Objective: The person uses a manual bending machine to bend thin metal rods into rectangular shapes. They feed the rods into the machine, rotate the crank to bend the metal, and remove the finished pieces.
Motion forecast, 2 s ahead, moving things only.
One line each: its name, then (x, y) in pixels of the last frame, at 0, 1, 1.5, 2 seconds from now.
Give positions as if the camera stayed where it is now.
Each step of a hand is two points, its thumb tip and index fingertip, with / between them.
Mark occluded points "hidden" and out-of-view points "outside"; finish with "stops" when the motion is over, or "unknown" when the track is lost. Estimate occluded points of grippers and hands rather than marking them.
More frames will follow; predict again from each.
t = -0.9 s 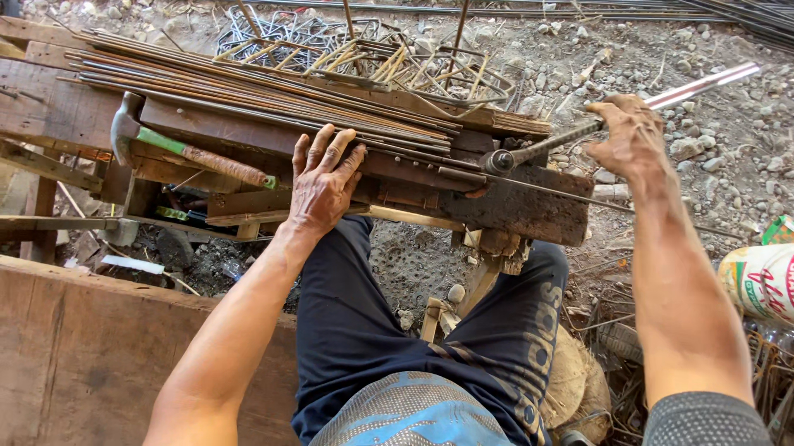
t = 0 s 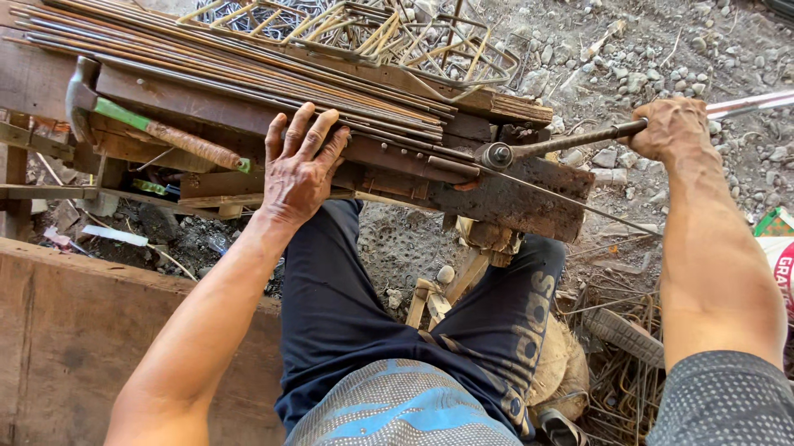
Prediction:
metal bending lever: (658, 124) (655, 253) (646, 285) (619, 317)
thin metal rod: (515, 181) (477, 255) (460, 262) (451, 251)
left hand: (331, 150)/(349, 129) (486, 418)/(498, 394) (430, 394)/(433, 397) (385, 389)/(394, 391)
right hand: (615, 138)/(631, 140) (604, 232)/(636, 246) (595, 258)/(631, 274) (580, 289)/(596, 313)

